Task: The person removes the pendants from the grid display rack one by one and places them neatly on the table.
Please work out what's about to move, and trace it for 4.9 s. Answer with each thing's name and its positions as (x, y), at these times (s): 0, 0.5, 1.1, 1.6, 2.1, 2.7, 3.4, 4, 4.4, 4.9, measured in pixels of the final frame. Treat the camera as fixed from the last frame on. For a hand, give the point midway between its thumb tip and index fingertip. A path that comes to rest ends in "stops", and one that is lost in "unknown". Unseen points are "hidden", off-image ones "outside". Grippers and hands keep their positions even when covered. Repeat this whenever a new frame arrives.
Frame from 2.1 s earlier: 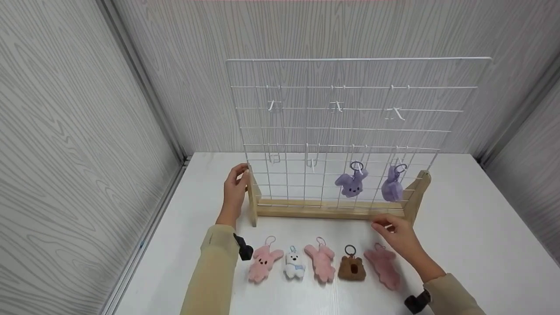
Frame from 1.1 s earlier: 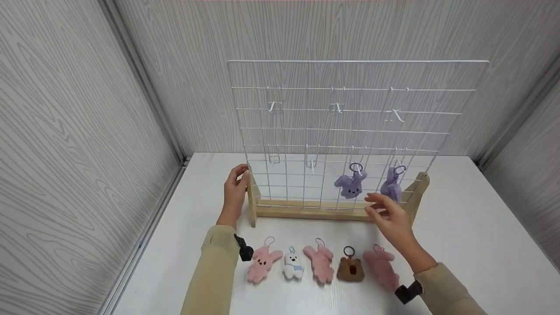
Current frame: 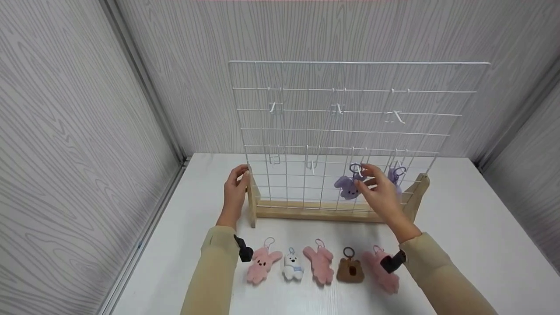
purple plush bunny keychain: (349, 187) (349, 187) (350, 194) (354, 199) (361, 207) (366, 216) (377, 233) (394, 243) (404, 255) (418, 271)
right hand: (354, 169) (352, 164) (354, 171) (357, 174) (364, 183) (369, 196) (382, 211) (397, 222) (411, 234) (426, 251)

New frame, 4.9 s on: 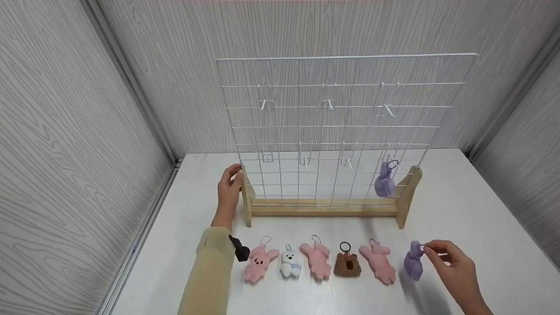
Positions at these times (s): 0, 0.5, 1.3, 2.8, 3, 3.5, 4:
right hand: (421, 242) (426, 252) (417, 239) (403, 227) (400, 227) (401, 225) (403, 216)

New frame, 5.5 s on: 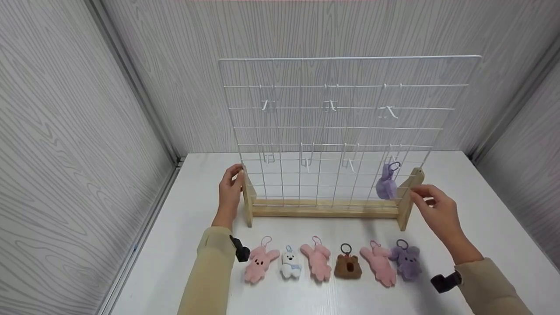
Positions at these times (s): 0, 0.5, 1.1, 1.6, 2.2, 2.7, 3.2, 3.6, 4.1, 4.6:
purple plush bunny keychain: (386, 185) (386, 185) (386, 185) (386, 185) (386, 189) (391, 192) (395, 200) (400, 209) (410, 219) (421, 234)
right hand: (407, 188) (404, 175) (394, 164) (393, 161) (395, 164) (401, 166) (404, 176) (408, 185) (418, 197) (431, 212)

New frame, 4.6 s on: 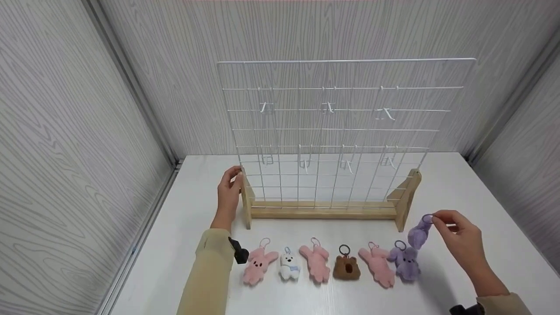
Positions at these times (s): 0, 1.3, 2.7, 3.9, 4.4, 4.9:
purple plush bunny keychain: (419, 234) (449, 273) (438, 267) stops
right hand: (429, 213) (461, 252) (453, 246) (439, 234) (429, 233) (428, 234)

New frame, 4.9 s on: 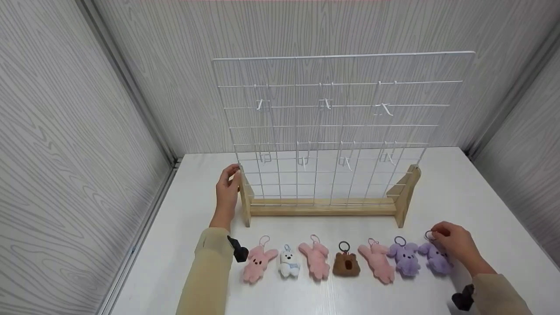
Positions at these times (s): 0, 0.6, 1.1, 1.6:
right hand: (427, 229) (429, 225) (428, 220) (422, 218)

